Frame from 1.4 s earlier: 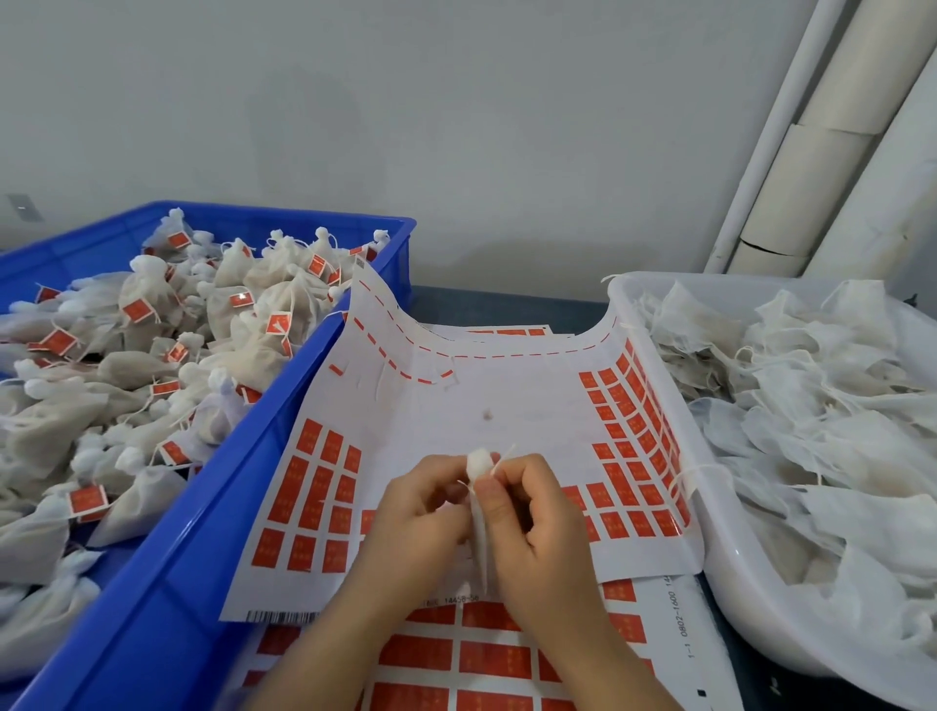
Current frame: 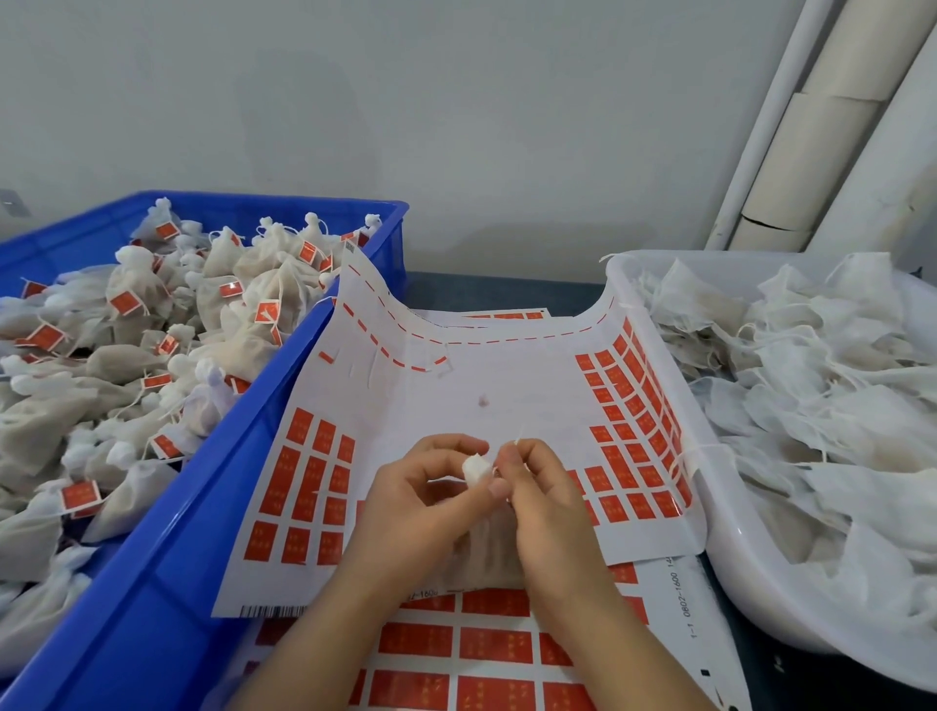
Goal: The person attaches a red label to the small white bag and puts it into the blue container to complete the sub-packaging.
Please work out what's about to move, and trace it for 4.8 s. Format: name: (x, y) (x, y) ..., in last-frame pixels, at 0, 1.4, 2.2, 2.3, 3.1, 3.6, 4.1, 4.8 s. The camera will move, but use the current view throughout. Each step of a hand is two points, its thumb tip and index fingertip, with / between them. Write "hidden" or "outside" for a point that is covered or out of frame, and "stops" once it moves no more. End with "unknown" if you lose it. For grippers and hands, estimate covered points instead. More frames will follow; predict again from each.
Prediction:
small white drawstring bag: (483, 535) (488, 523) (469, 536) (471, 539) (463, 518) (469, 516) (470, 540) (522, 555)
left hand: (503, 487)/(504, 477) (489, 470)/(494, 472) (502, 481)/(513, 480) (499, 479)/(514, 477) (452, 434)/(492, 441) (472, 459)/(490, 444) (467, 467)/(490, 468) (497, 493)/(508, 478)
right hand: (516, 446)/(480, 446) (508, 445)/(486, 451) (490, 463)/(460, 456) (487, 464)/(458, 458) (484, 466)/(466, 465) (464, 477)/(461, 480) (487, 461)/(457, 463) (483, 465)/(452, 481)

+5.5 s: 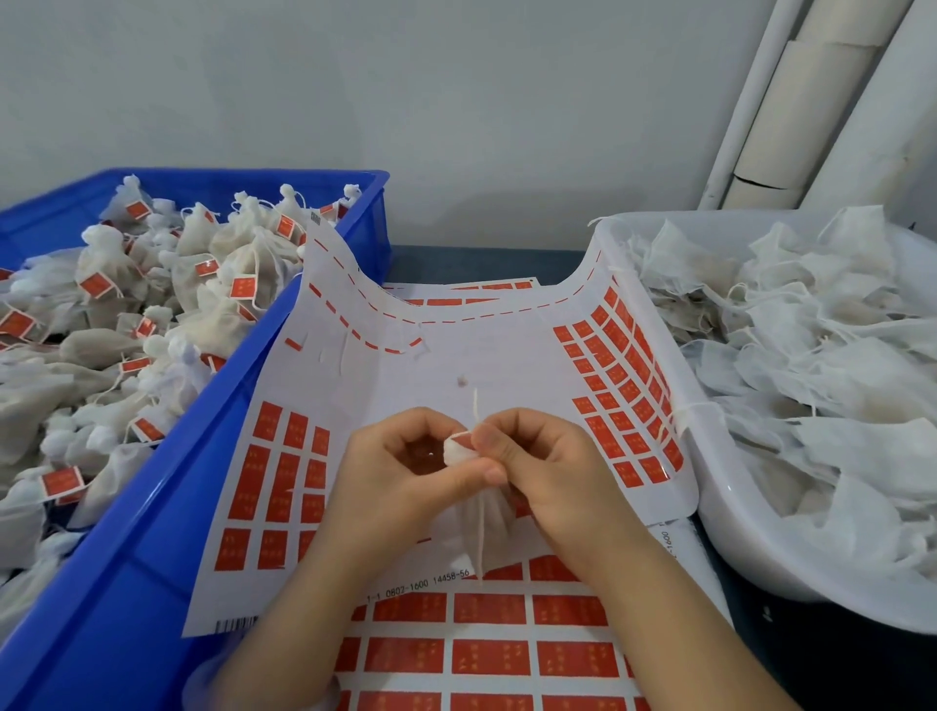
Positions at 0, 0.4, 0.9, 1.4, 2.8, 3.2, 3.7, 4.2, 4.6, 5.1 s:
small white drawstring bag: (482, 516) (476, 519) (466, 499) (461, 493) (456, 493) (458, 494) (455, 497) (453, 498) (458, 496) (460, 494)
left hand: (515, 465)/(493, 447) (489, 454)/(496, 450) (460, 434)/(480, 435) (461, 425)/(475, 428) (455, 428)/(475, 445) (465, 425)/(485, 437) (460, 432)/(487, 444) (462, 428)/(481, 439) (463, 432)/(482, 436) (456, 424)/(474, 433)
right hand: (475, 431)/(446, 443) (484, 432)/(452, 447) (474, 445)/(456, 417) (458, 433)/(462, 438) (467, 436)/(459, 424) (476, 431)/(475, 421) (471, 437)/(474, 429) (474, 442)/(484, 429) (477, 431)/(477, 425) (494, 430)/(497, 425)

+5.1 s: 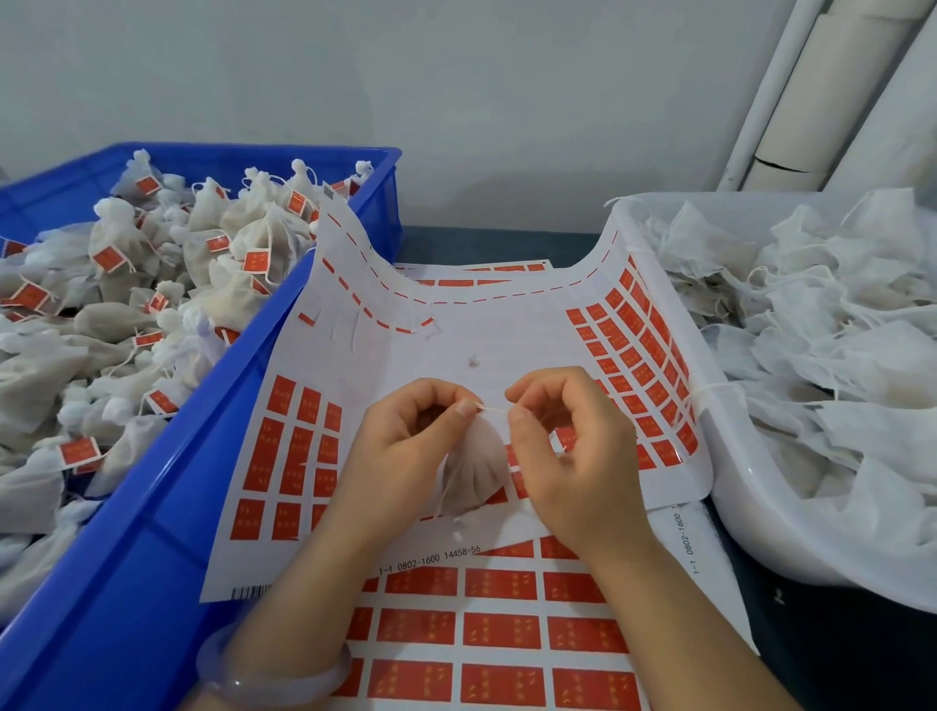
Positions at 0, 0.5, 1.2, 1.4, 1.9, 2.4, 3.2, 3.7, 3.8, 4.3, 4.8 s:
small white drawstring bag: (473, 469) (471, 470) (487, 463) (485, 467) (505, 472) (535, 502) (495, 499) (492, 445) (492, 452) (505, 485) (508, 493)
left hand: (469, 400)/(488, 409) (471, 400)/(490, 403) (502, 421)/(500, 392) (505, 422)/(493, 398) (503, 427)/(503, 416) (527, 467)/(519, 430) (480, 444)/(495, 459) (513, 434)/(509, 414) (519, 444)/(510, 429) (492, 492)/(478, 497) (485, 496)/(493, 488)
right hand: (508, 406)/(512, 402) (484, 409)/(483, 393) (505, 392)/(500, 393) (497, 391)/(498, 401) (508, 389)/(500, 408) (502, 392)/(495, 427) (519, 380)/(507, 398) (518, 395)/(502, 400) (525, 391)/(511, 394) (499, 398)/(494, 406) (500, 395)/(493, 408)

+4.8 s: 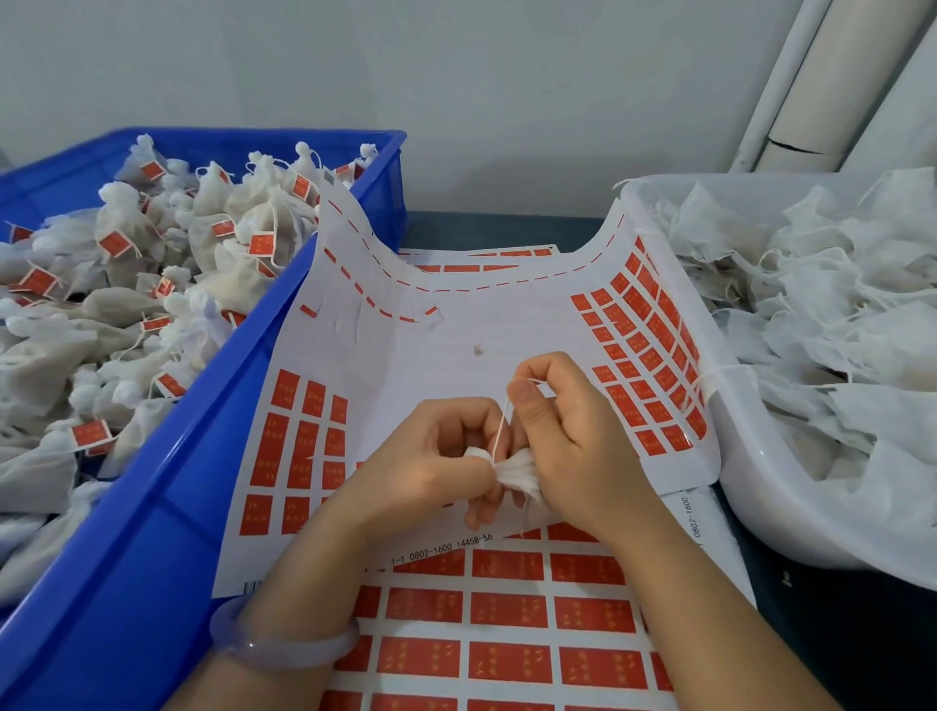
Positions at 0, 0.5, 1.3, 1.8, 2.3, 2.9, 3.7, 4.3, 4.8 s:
small white drawstring bag: (515, 475) (523, 477) (530, 469) (520, 462) (505, 437) (503, 459) (508, 511) (529, 452) (472, 425)
left hand: (492, 479)/(501, 470) (508, 474)/(516, 460) (517, 445)/(517, 451) (501, 442)/(510, 459) (523, 449)/(523, 438) (495, 452)/(498, 459) (482, 473)/(472, 473) (514, 430)/(516, 442) (472, 367)/(479, 384)
right hand: (508, 377)/(501, 391) (503, 379)/(497, 396) (529, 360)/(514, 374) (547, 358)/(534, 378) (543, 373)/(530, 376) (493, 384)/(490, 390) (481, 410)/(470, 411) (558, 351)/(547, 366) (560, 338)/(528, 355)

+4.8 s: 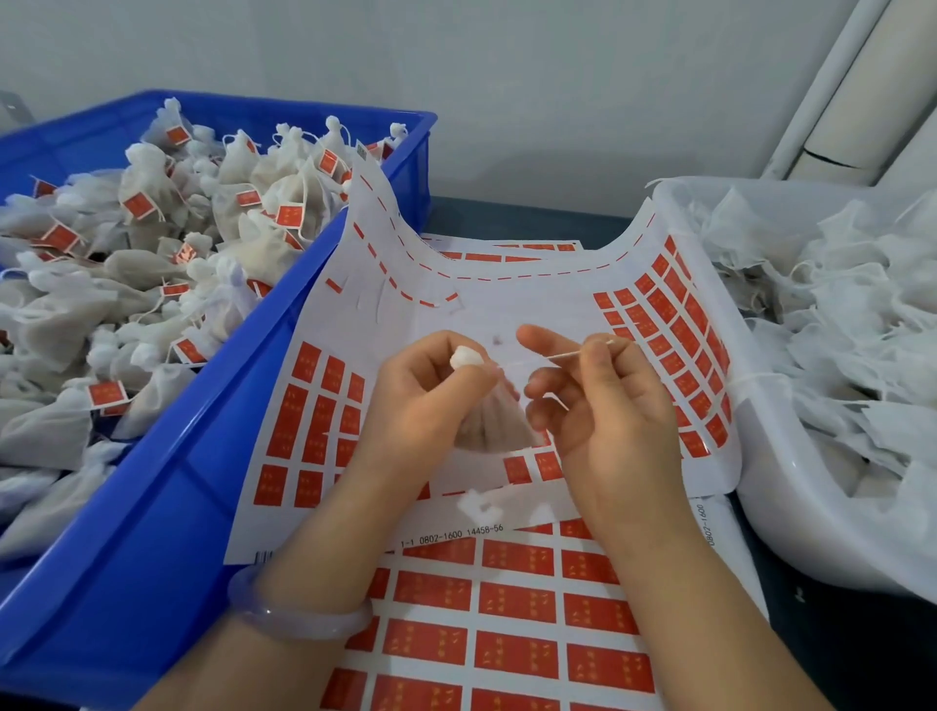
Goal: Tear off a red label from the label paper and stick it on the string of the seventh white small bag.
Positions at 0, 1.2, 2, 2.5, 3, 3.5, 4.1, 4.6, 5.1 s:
small white drawstring bag: (493, 415) (436, 417) (441, 420) (447, 425) (479, 436) (475, 432) (498, 465) (501, 475) (504, 478)
red sticker label: hidden hidden hidden (552, 395) (585, 338) (590, 349) (548, 365) (534, 381) (534, 383)
left hand: (497, 356)/(504, 374) (420, 348)/(428, 366) (429, 349)/(427, 375) (438, 347)/(441, 368) (488, 359)/(484, 343) (472, 356)/(500, 346) (532, 414)/(543, 330) (536, 426)/(552, 329) (537, 431)/(558, 331)
right hand: (592, 333)/(557, 348) (496, 442)/(484, 409) (498, 428)/(488, 428) (560, 367)/(539, 375) (617, 331)/(592, 329) (607, 332)/(589, 342) (562, 369)/(554, 351) (541, 380)/(538, 366) (527, 374)/(540, 369)

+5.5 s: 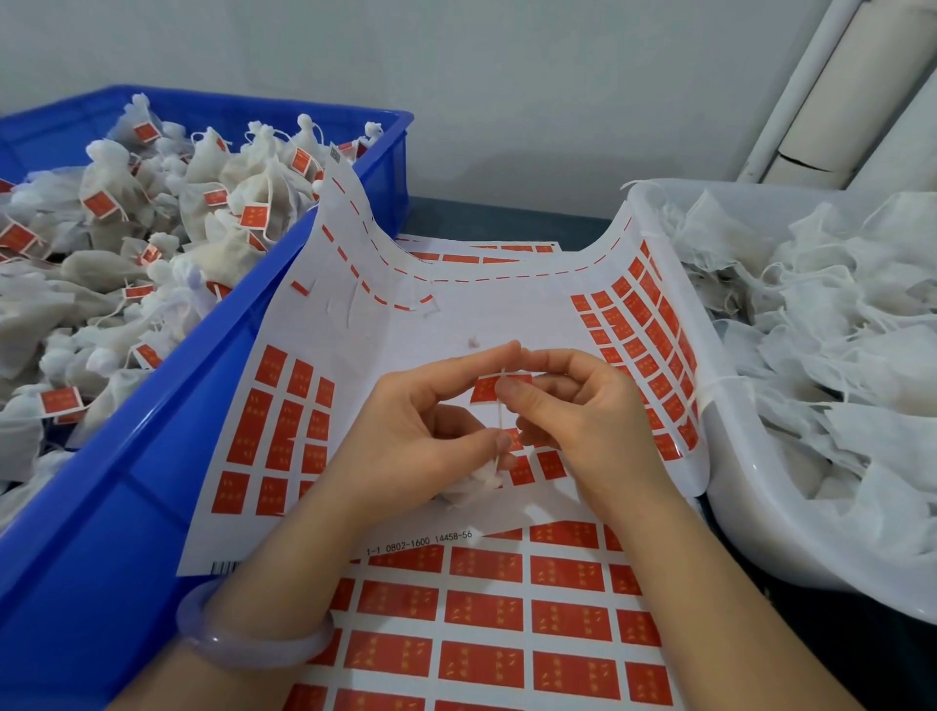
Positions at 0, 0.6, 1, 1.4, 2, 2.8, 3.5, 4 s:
small white drawstring bag: (471, 484) (473, 484) (450, 478) (450, 474) (451, 479) (451, 478) (450, 473) (451, 470)
left hand: (503, 432)/(524, 338) (505, 436)/(529, 338) (496, 388)/(500, 377) (488, 387)/(495, 391) (493, 398)/(505, 391) (495, 401)/(516, 363) (496, 397)/(503, 378) (484, 384)/(496, 367)
right hand: (497, 376)/(513, 351) (501, 378)/(489, 379) (491, 386)/(487, 397) (513, 373)/(486, 380) (510, 392)/(492, 372) (507, 396)/(492, 385) (509, 389)/(491, 384) (495, 384)/(494, 378)

